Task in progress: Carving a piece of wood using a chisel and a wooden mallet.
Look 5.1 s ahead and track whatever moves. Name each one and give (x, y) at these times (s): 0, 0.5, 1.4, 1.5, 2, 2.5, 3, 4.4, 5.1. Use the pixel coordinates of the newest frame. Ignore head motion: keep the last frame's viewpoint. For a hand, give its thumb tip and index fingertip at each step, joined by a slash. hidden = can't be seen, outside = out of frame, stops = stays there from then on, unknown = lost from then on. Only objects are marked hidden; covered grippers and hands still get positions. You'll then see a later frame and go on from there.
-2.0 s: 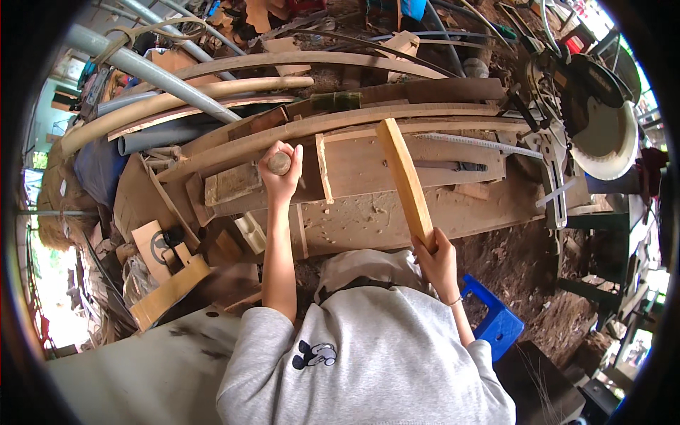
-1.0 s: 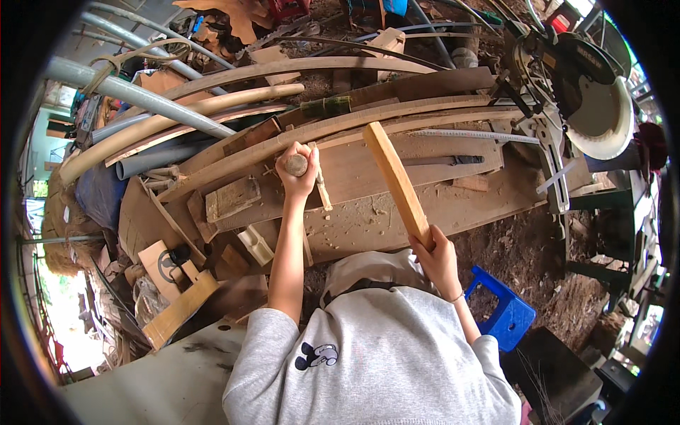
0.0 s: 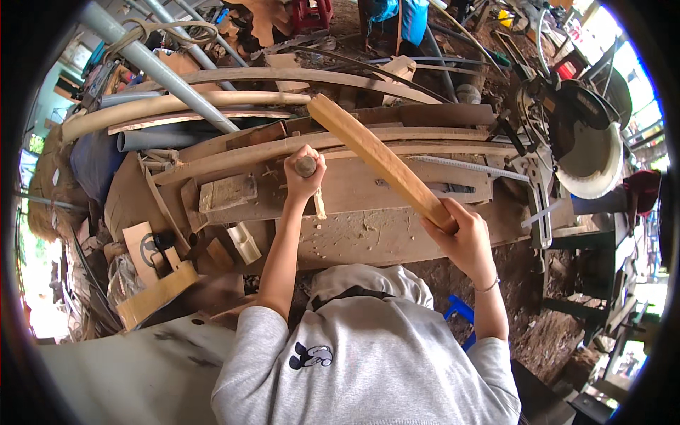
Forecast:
wooden-handled chisel: (305, 167) (303, 166) (285, 168) (283, 167) (289, 165) (286, 166) (282, 144) stops
long wooden bar mallet: (384, 159) (374, 117) (391, 159) (401, 163) (413, 175) (428, 175) (430, 175) (421, 170) (413, 173)
left hand: (322, 157)/(313, 165) (320, 159)/(311, 165) (302, 159)/(296, 165) (297, 154)/(292, 163) (307, 153)/(300, 164) (304, 153)/(297, 164) (299, 131)/(293, 142) stops
right hand: (426, 223)/(439, 211) (419, 218)/(430, 200) (421, 228)/(431, 221) (422, 232)/(433, 230) (427, 240)/(431, 239) (428, 239)/(434, 246) (428, 236)/(430, 240) (419, 229)/(422, 237) (414, 231)/(419, 239)

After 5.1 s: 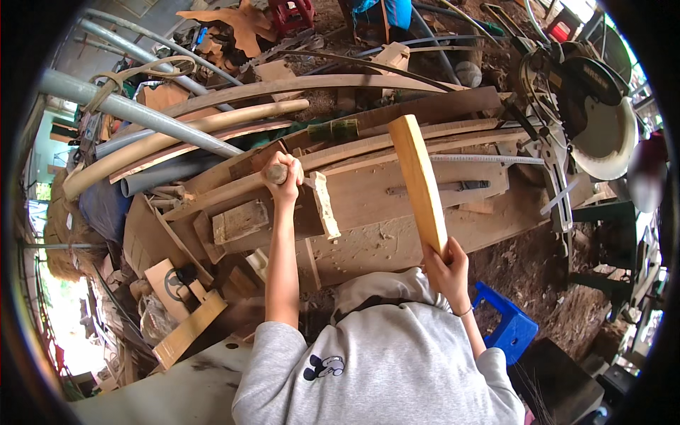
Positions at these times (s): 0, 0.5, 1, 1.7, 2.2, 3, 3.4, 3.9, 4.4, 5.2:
wooden-handled chisel: (279, 174) (281, 174) (282, 170) (280, 173) (279, 174) (287, 172) (292, 168) (290, 168) (289, 168) (298, 163)
long wooden bar mallet: (422, 185) (419, 188) (409, 188) (406, 193) (407, 196) (397, 196) (402, 195) (396, 207) (393, 207) (394, 130)
left hand: (296, 160)/(291, 170) (299, 159)/(294, 171) (300, 155)/(296, 167) (296, 156)/(293, 167) (295, 158)/(291, 170) (303, 157)/(297, 169) (310, 154)/(303, 165) (307, 154)/(301, 166) (307, 155)/(300, 166) (313, 150)/(305, 162)
right hand: (428, 248)/(434, 254) (426, 249)/(431, 254) (420, 250)/(427, 254) (418, 253)/(425, 255) (420, 255)/(426, 258) (412, 255)/(419, 256) (416, 254)/(422, 254) (414, 257)/(423, 255) (412, 256)/(422, 253) (431, 216)/(437, 203)

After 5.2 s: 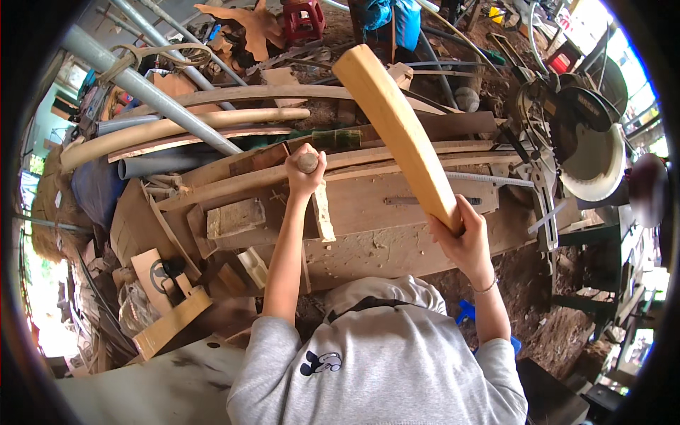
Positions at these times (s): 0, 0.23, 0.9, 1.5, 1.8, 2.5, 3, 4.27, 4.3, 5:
long wooden bar mallet: (405, 138) (378, 158) (381, 163) (381, 164) (375, 139) (367, 141) (352, 174) (374, 145) (357, 164) (355, 173)
right hand: (433, 219)/(439, 208) (425, 223)/(435, 210) (421, 226)/(432, 215) (423, 228)/(433, 214) (415, 223)/(424, 202) (404, 226)/(415, 210) (400, 229)/(410, 220) (402, 230)/(415, 218) (401, 232)/(413, 220) (402, 226)/(413, 211)

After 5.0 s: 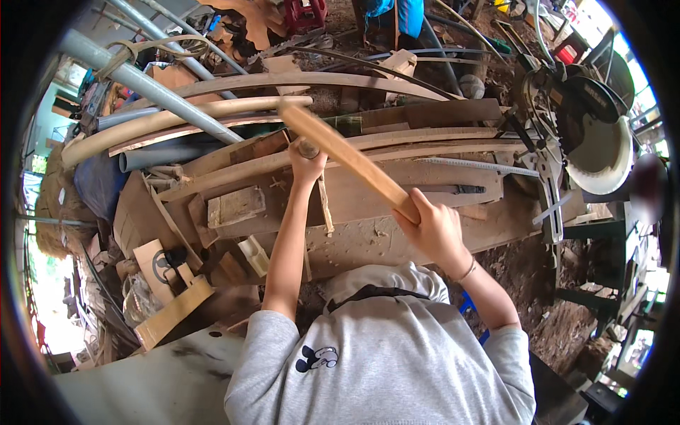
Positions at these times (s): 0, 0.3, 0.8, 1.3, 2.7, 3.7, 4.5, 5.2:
wooden-handled chisel: (308, 150) (309, 148) (302, 149) (307, 147) (290, 192) (314, 211) (323, 199) (319, 214)
long wooden bar mallet: (352, 159) (358, 132) (369, 132) (340, 155) (397, 185) (409, 219) (398, 221) (400, 198)
small carved wood piece: (324, 201) (324, 201) (324, 201) (324, 201) (307, 208) (329, 200) (335, 193) (341, 203)
left hand: (323, 142)/(317, 150) (323, 141)/(318, 148) (316, 140)/(311, 148) (323, 138)/(317, 147) (297, 192)/(290, 193) (328, 223)/(308, 206) (315, 203)/(318, 198) (315, 217)/(321, 203)
right hand: (401, 213)/(412, 198) (402, 213)/(416, 199) (398, 208)/(415, 202) (386, 214)/(397, 203) (414, 238)/(427, 237) (424, 269)/(436, 267) (401, 272)/(414, 274) (419, 242)/(430, 235)

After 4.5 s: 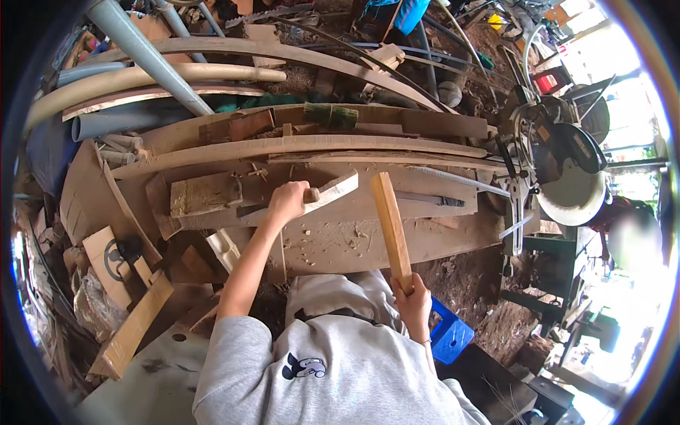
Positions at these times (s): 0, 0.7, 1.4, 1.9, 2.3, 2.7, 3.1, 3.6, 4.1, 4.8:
wooden-handled chisel: (310, 195) (307, 213) (278, 201) (302, 185) (323, 168) (336, 166) (336, 166) (339, 168) (342, 170) (345, 166)
long wooden bar mallet: (393, 231) (398, 209) (397, 193) (400, 194) (410, 197) (401, 197) stops
small carved wood piece: (328, 192) (335, 205) stops
left hand: (300, 199)/(304, 194) (301, 216)/(312, 202) (292, 177)/(286, 188) (320, 167)/(313, 172) (347, 157)/(343, 156) (366, 155)/(354, 164) (365, 155)/(353, 165) (366, 158)/(355, 167) (368, 160)/(358, 166) (368, 164)/(361, 171)
right hand: (394, 281)/(404, 283) (413, 254)/(422, 248) (409, 242)/(417, 240) (410, 243)/(418, 238) (415, 247)/(424, 240) (409, 245)/(418, 237) stops

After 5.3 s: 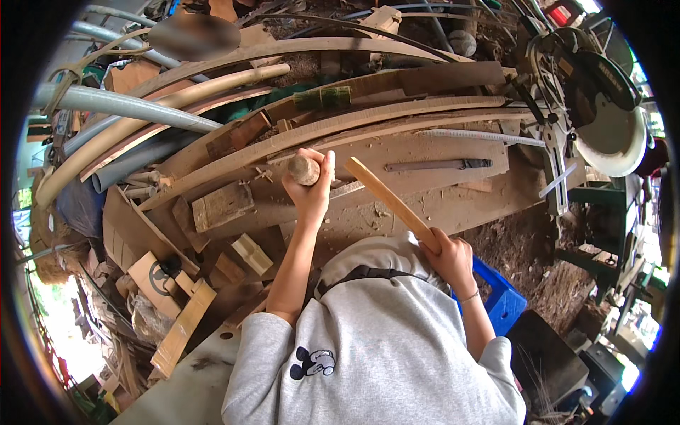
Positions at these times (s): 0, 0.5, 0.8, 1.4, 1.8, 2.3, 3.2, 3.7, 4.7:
wooden-handled chisel: (306, 172) (313, 168) (316, 167) (320, 164) (318, 160) (311, 163) (315, 156) (319, 159) (318, 164)
long wooden bar mallet: (393, 202) (391, 204) (388, 206) (387, 204) (387, 205) (388, 205) (405, 168) (358, 139) (423, 127)
left hand: (332, 153)/(326, 166) (335, 153)/(330, 164) (335, 151)/(330, 162) (339, 150)/(336, 160) (334, 147)/(333, 157) (325, 147)/(324, 158) (331, 144)/(329, 152) (333, 146)/(330, 157) (333, 149)/(329, 161)
right hand: (425, 245)/(433, 234) (419, 247)/(429, 235) (419, 248)/(428, 235) (417, 246)/(427, 233) (419, 249)/(428, 235) (419, 246)/(427, 234) (436, 227)/(450, 218) (439, 227)/(455, 201) (452, 228)/(464, 218)

